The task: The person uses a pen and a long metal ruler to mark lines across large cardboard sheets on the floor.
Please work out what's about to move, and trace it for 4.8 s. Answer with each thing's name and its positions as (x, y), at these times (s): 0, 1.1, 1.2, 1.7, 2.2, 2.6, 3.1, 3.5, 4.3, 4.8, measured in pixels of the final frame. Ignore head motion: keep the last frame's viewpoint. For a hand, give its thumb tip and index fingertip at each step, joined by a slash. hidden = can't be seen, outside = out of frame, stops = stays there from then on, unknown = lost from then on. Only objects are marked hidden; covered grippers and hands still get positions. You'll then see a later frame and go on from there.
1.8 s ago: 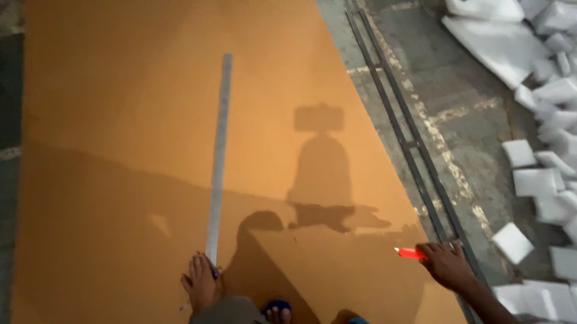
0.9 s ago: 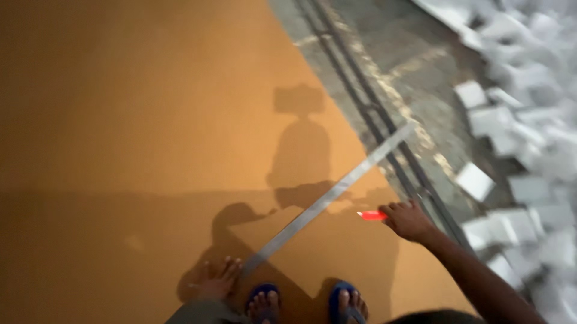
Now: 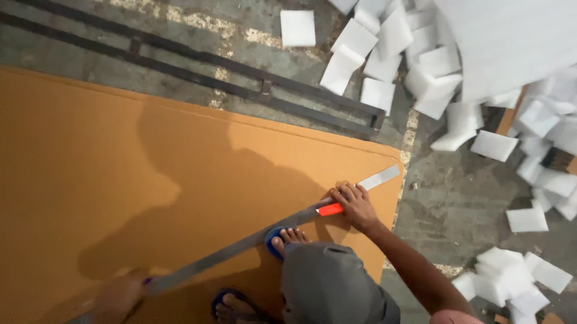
long metal ruler: (243, 245) (299, 165) (297, 170) (307, 173) (307, 173) (307, 173) (307, 173) (307, 173) (318, 153) (324, 144)
red utility knife: (333, 209) (366, 161) (360, 170) (361, 157) (363, 144) stops
ballpoint pen: (142, 284) hidden hidden hidden (340, 200) (382, 205) (402, 209) (398, 196) (410, 202) (408, 208)
blue pen cap: (147, 282) (276, 132) (299, 131) (322, 156) (277, 113) (341, 174) (364, 192) (369, 189) (399, 202) (399, 209)
left hand: (144, 284)/(144, 271) (281, 134)/(279, 131) (300, 133)/(298, 128) (324, 161)/(328, 160) (267, 104)/(276, 108) (339, 174)/(342, 174) (362, 190)/(366, 190) (363, 187)/(365, 187) (232, 177)/(222, 152) (238, 162)/(224, 142)
right hand: (342, 209)/(334, 191) (363, 173)/(369, 163) (357, 182)/(365, 170) (364, 169)/(371, 151) (341, 205)/(337, 212) (373, 202)/(371, 197) (397, 207)/(391, 202) (394, 196)/(393, 187) (403, 194)/(411, 194) (409, 198)/(408, 198)

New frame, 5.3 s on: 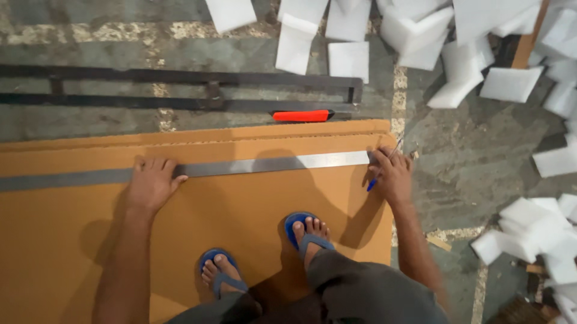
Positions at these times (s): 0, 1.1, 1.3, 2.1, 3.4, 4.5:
long metal ruler: (189, 170) (210, 163) (209, 167) (204, 162) (217, 185) (224, 176)
ballpoint pen: (384, 167) (402, 159) (400, 153) (404, 161) (418, 154) (392, 192)
blue pen cap: (371, 184) (387, 160) (390, 154) (394, 162) (408, 156) (411, 209)
left hand: (186, 180)/(173, 165) (168, 178)/(157, 165) (168, 185)/(155, 172) (192, 179)/(177, 160) (330, 185)/(326, 166) (343, 181)/(339, 161)
right hand: (370, 169)/(375, 152) (391, 148)/(403, 146) (390, 144)/(401, 145) (396, 148)/(402, 155) (407, 143)/(417, 146) (374, 177)/(375, 171)

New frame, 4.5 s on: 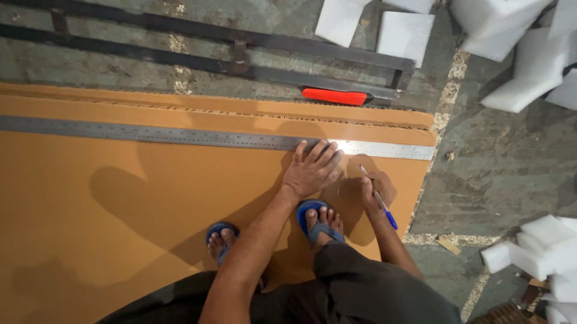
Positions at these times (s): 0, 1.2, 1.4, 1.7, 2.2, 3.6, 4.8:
long metal ruler: (212, 139) (220, 124) (221, 126) (220, 131) (224, 135) (210, 144) (216, 138)
ballpoint pen: (379, 197) (383, 193) (383, 193) (382, 188) (379, 176) (336, 173) (345, 165)
blue pen cap: (391, 220) (392, 214) (394, 215) (394, 209) (383, 198) (355, 187) (362, 180)
left hand: (335, 173)/(339, 152) (341, 172)/(348, 151) (341, 172)/(347, 151) (339, 169)/(343, 149) (322, 160)/(322, 138) (272, 162)/(265, 144) (196, 174)/(191, 142)
right hand: (368, 177)/(370, 171) (369, 167)/(372, 167) (370, 167)/(372, 167) (366, 163)/(368, 162) (372, 150)/(369, 141) (311, 157)/(308, 156) (322, 149)/(312, 142)

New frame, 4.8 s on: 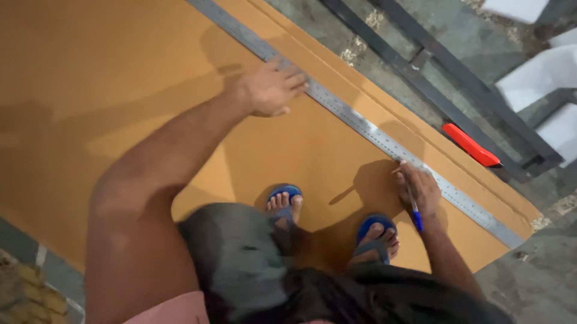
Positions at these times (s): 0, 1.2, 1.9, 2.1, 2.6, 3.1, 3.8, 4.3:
long metal ruler: (329, 101) (305, 63) (320, 72) (320, 74) (320, 74) (304, 60) (301, 64) (303, 66)
ballpoint pen: (412, 200) (358, 144) (365, 146) (366, 148) (369, 150) (369, 156) (314, 102) (312, 102)
blue pen cap: (418, 221) (367, 165) (374, 167) (376, 169) (373, 172) (371, 178) (325, 120) (324, 120)
left hand: (287, 114)/(306, 87) (302, 103)/(312, 77) (307, 106)/(316, 80) (306, 106)/(316, 81) (310, 106)/(317, 81) (273, 65)/(271, 37) (272, 71)/(272, 44) (273, 73)/(273, 44)
right hand: (400, 175)/(401, 164) (344, 119)/(347, 116) (353, 121)/(355, 117) (352, 124)/(354, 120) (361, 119)/(363, 112) (362, 122)/(364, 116) (298, 82)/(301, 77) (296, 84)/(298, 81)

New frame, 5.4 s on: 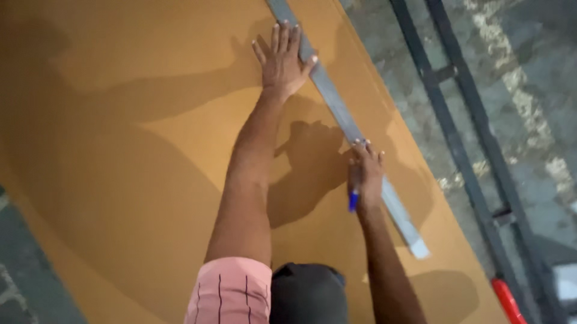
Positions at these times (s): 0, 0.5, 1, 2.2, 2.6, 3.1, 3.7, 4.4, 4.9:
long metal ruler: (335, 103) (302, 105) (311, 100) (381, 123) (382, 126) (384, 129) (387, 131) (375, 119) (364, 105)
ballpoint pen: (355, 184) (378, 202) (398, 217) (419, 243) (420, 240) (423, 244) (423, 244) (415, 245) (422, 243)
blue pen cap: (353, 202) (372, 216) (387, 229) (398, 244) (399, 239) (402, 243) stops
left hand: (315, 57)/(293, 26) (319, 109)/(298, 77) (339, 108)/(314, 74) (351, 103)/(350, 78) (357, 108)/(355, 78) (357, 107)/(361, 90) (363, 110)/(366, 90) (368, 136)/(383, 118) (373, 183)/(394, 164)
right hand: (352, 161)/(354, 147) (387, 205)/(401, 193) (395, 199)/(407, 189) (424, 235)/(442, 237) (426, 233)/(445, 236) (429, 237)/(450, 241) (429, 238)/(450, 242) (428, 238)/(446, 241) (429, 235)/(447, 238)

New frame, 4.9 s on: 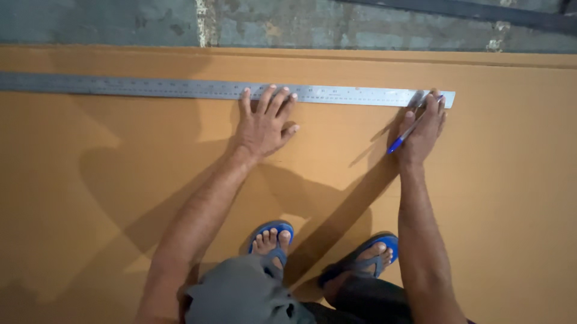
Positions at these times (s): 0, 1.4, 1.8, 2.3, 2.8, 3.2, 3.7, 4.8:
long metal ruler: (212, 89) (249, 90) (249, 96) (251, 93) (247, 92) (244, 98) (235, 95) (244, 96)
ballpoint pen: (413, 127) (438, 147) (411, 152) (411, 146) (415, 145) (409, 149) (409, 147) (349, 143)
blue pen cap: (395, 146) (421, 167) (423, 178) (424, 170) (429, 169) (412, 175) (413, 174) (365, 164)
left hand: (296, 130)/(292, 98) (315, 132)/(316, 102) (316, 135)/(317, 106) (318, 133)/(319, 105) (319, 133)/(320, 103) (320, 138)/(320, 106) (278, 128)/(270, 100) (285, 130)/(280, 103)
right hand: (410, 113)/(432, 98) (440, 125)/(462, 110) (396, 126)/(401, 122) (397, 121)/(402, 118) (401, 121)/(403, 119) (402, 122)/(403, 113) (403, 118)/(403, 111) (330, 121)/(332, 116)

